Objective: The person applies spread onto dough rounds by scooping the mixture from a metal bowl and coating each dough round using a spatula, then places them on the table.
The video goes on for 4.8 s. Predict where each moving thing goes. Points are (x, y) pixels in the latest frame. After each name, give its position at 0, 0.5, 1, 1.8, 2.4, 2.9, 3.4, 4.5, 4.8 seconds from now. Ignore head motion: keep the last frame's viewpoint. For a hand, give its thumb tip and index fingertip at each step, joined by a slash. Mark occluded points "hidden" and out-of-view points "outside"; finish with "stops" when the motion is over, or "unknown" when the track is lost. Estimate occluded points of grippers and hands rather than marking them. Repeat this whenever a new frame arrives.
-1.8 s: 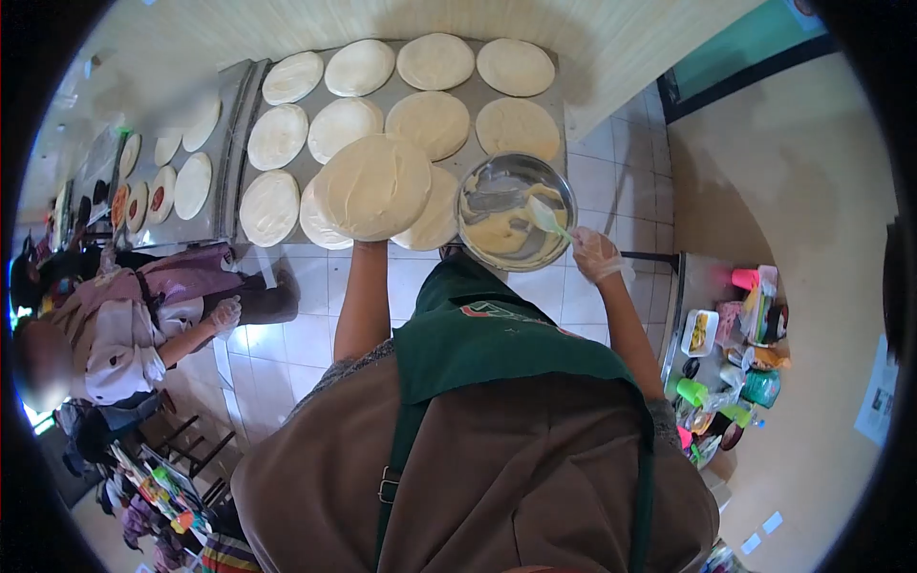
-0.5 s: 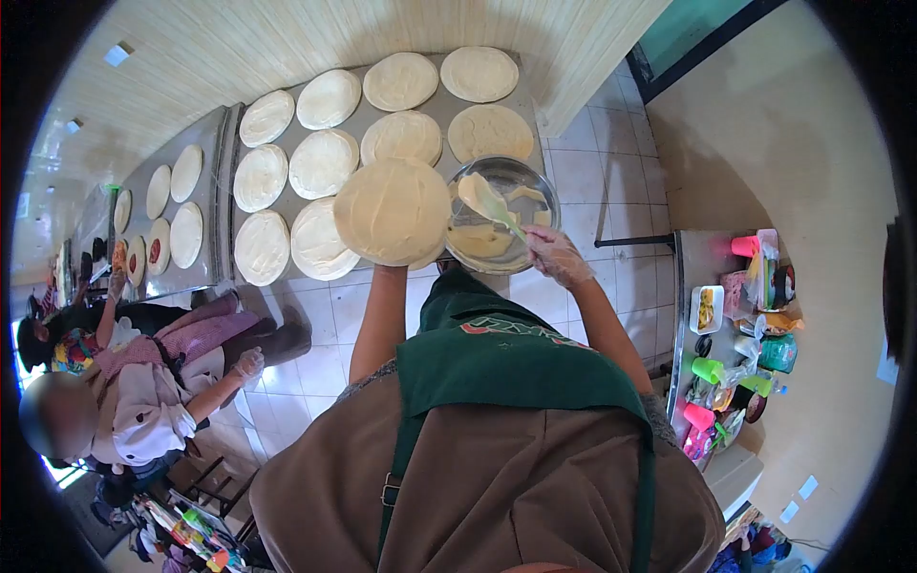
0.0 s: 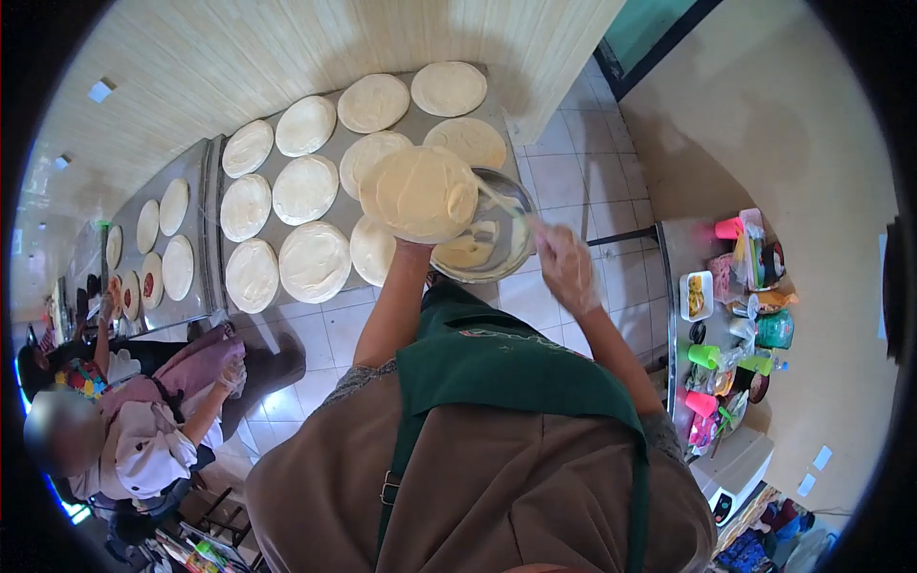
dough round: (420, 193) (432, 179) (427, 179) (436, 175) (431, 180) (414, 171) (419, 181) hidden hidden
green spatula: (502, 201) (495, 198) (484, 175) (488, 148) (423, 151) (422, 211) (383, 213) (515, 105) (520, 170)
left hand: (393, 194)/(421, 167) (399, 175)/(433, 147) (409, 182)/(429, 151) (397, 179)/(432, 151) (383, 170)/(422, 148) (360, 159)/(397, 134) (365, 161)/(404, 141) unknown
right hand: (539, 243)/(528, 222) (527, 243)/(517, 220) (511, 216)/(499, 193) (513, 195)/(505, 165) (481, 196)/(459, 166) (503, 224)/(475, 201) (482, 219)/(442, 189) (546, 130)/(529, 129) (556, 200)/(540, 193)

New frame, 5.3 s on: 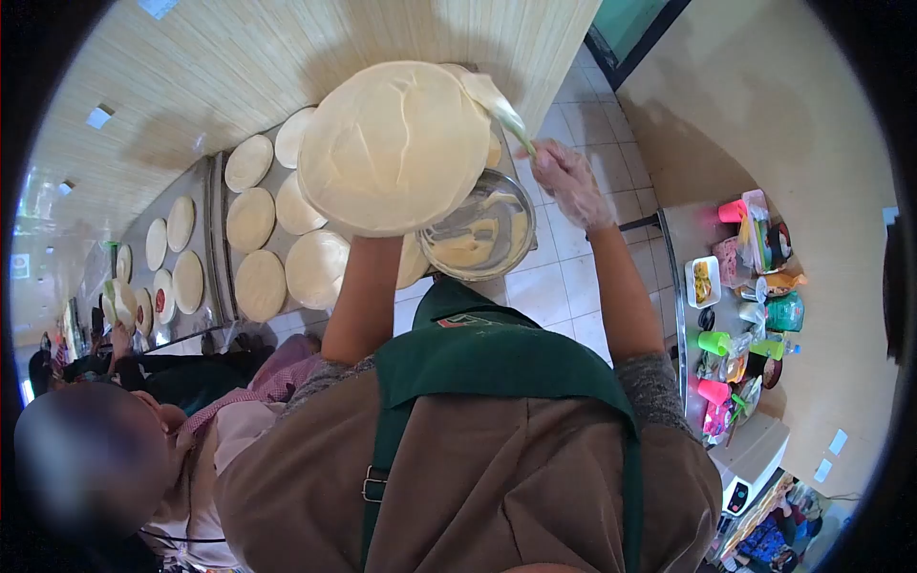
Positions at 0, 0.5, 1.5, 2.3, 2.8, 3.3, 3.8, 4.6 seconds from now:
dough round: hidden hidden hidden (388, 143) (384, 141) (380, 139) (376, 138) (360, 151)
green spatula: (509, 119) (504, 115) (503, 100) (491, 108) (488, 102) (454, 109) (362, 160) (411, 169)
right hand: (536, 158)/(518, 163) (535, 145)/(521, 160) (526, 135)/(516, 151) (517, 137)/(506, 151) (513, 130)/(505, 142) (501, 152)/(503, 152) (428, 170)/(439, 165) (478, 160)/(481, 148)

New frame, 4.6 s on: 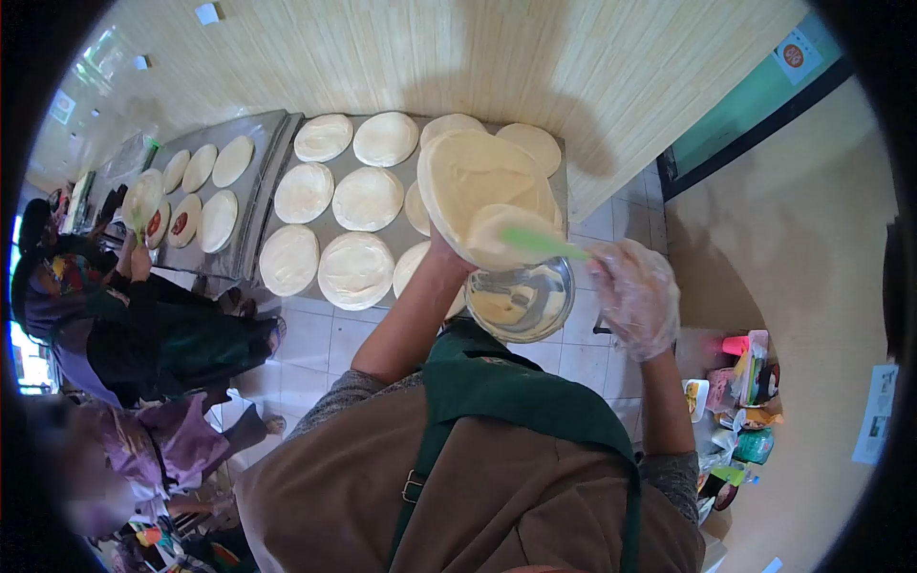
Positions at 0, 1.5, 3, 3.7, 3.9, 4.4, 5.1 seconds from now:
dough round: (484, 196) hidden (455, 179) (464, 162) (466, 158) (534, 183) (533, 205)
dough round: (585, 229) (585, 229) (585, 229) (536, 196) (576, 177) (617, 241) (628, 256)
green spatula: (539, 242) (575, 205) (582, 233) (574, 192) (609, 179) (659, 239) (667, 252)
right hand: (599, 262)/(604, 252) (616, 256)/(617, 252) (574, 236)/(577, 247) (557, 212)/(561, 209) (590, 202)/(596, 199) (634, 262)/(641, 264) (640, 276)/(647, 277)

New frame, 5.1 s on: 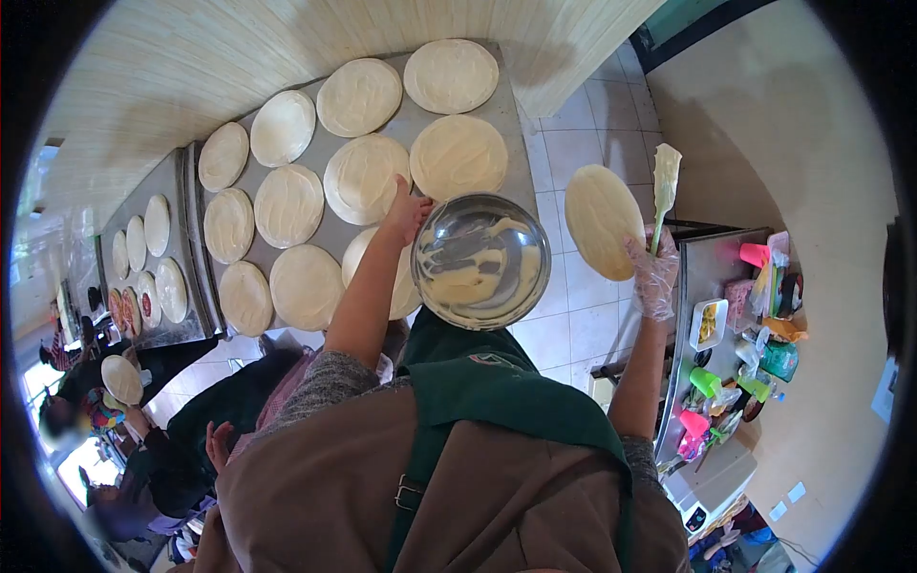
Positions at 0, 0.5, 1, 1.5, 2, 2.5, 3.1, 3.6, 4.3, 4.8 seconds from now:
dough round: (605, 221) (528, 302) (389, 340) (422, 319) (478, 290) hidden hidden (557, 544) stops
metal bowl: (480, 261) (480, 261) (487, 261) (570, 287) (610, 327) (544, 307) (499, 269) (494, 259) (484, 234) (357, 213)
green spatula: (662, 201) (658, 248) (564, 246) (644, 287) (701, 331) (671, 252) (572, 292) (552, 249) (465, 300) (508, 264)
left hand: (399, 173)/(443, 198) (416, 227)/(465, 211) (301, 324)/(347, 281) (345, 286)/(390, 258) (411, 270)/(447, 260) (471, 255)/(502, 230) (471, 263)/(489, 197) (463, 246)/(470, 184) (441, 238)/(397, 192) (306, 263)/(300, 246)
right hand: (627, 239)/(637, 238) (590, 286)/(598, 274) (543, 280)/(548, 279) (621, 319)/(620, 314) (659, 358)/(659, 356) (632, 301)/(636, 302) (620, 319)/(629, 312) (594, 283)/(598, 275) (488, 327)/(491, 331) (522, 295)/(519, 297)

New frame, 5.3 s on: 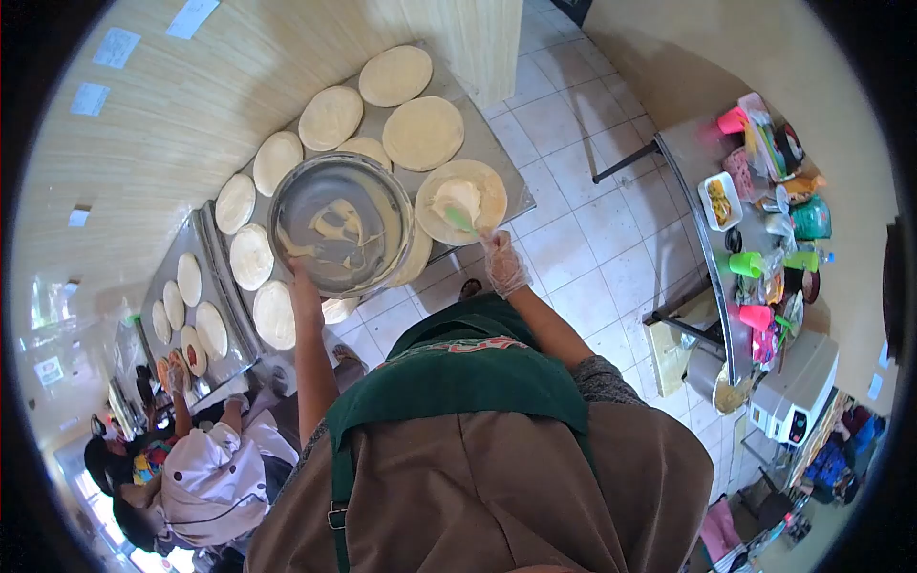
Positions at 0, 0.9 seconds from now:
metal bowl: (341, 225) (641, 131)
green spatula: (460, 216) (723, 233)
left hand: (291, 257)/(304, 256) (602, 125)/(613, 137)
right hand: (488, 251)/(481, 230) (706, 250)/(702, 248)

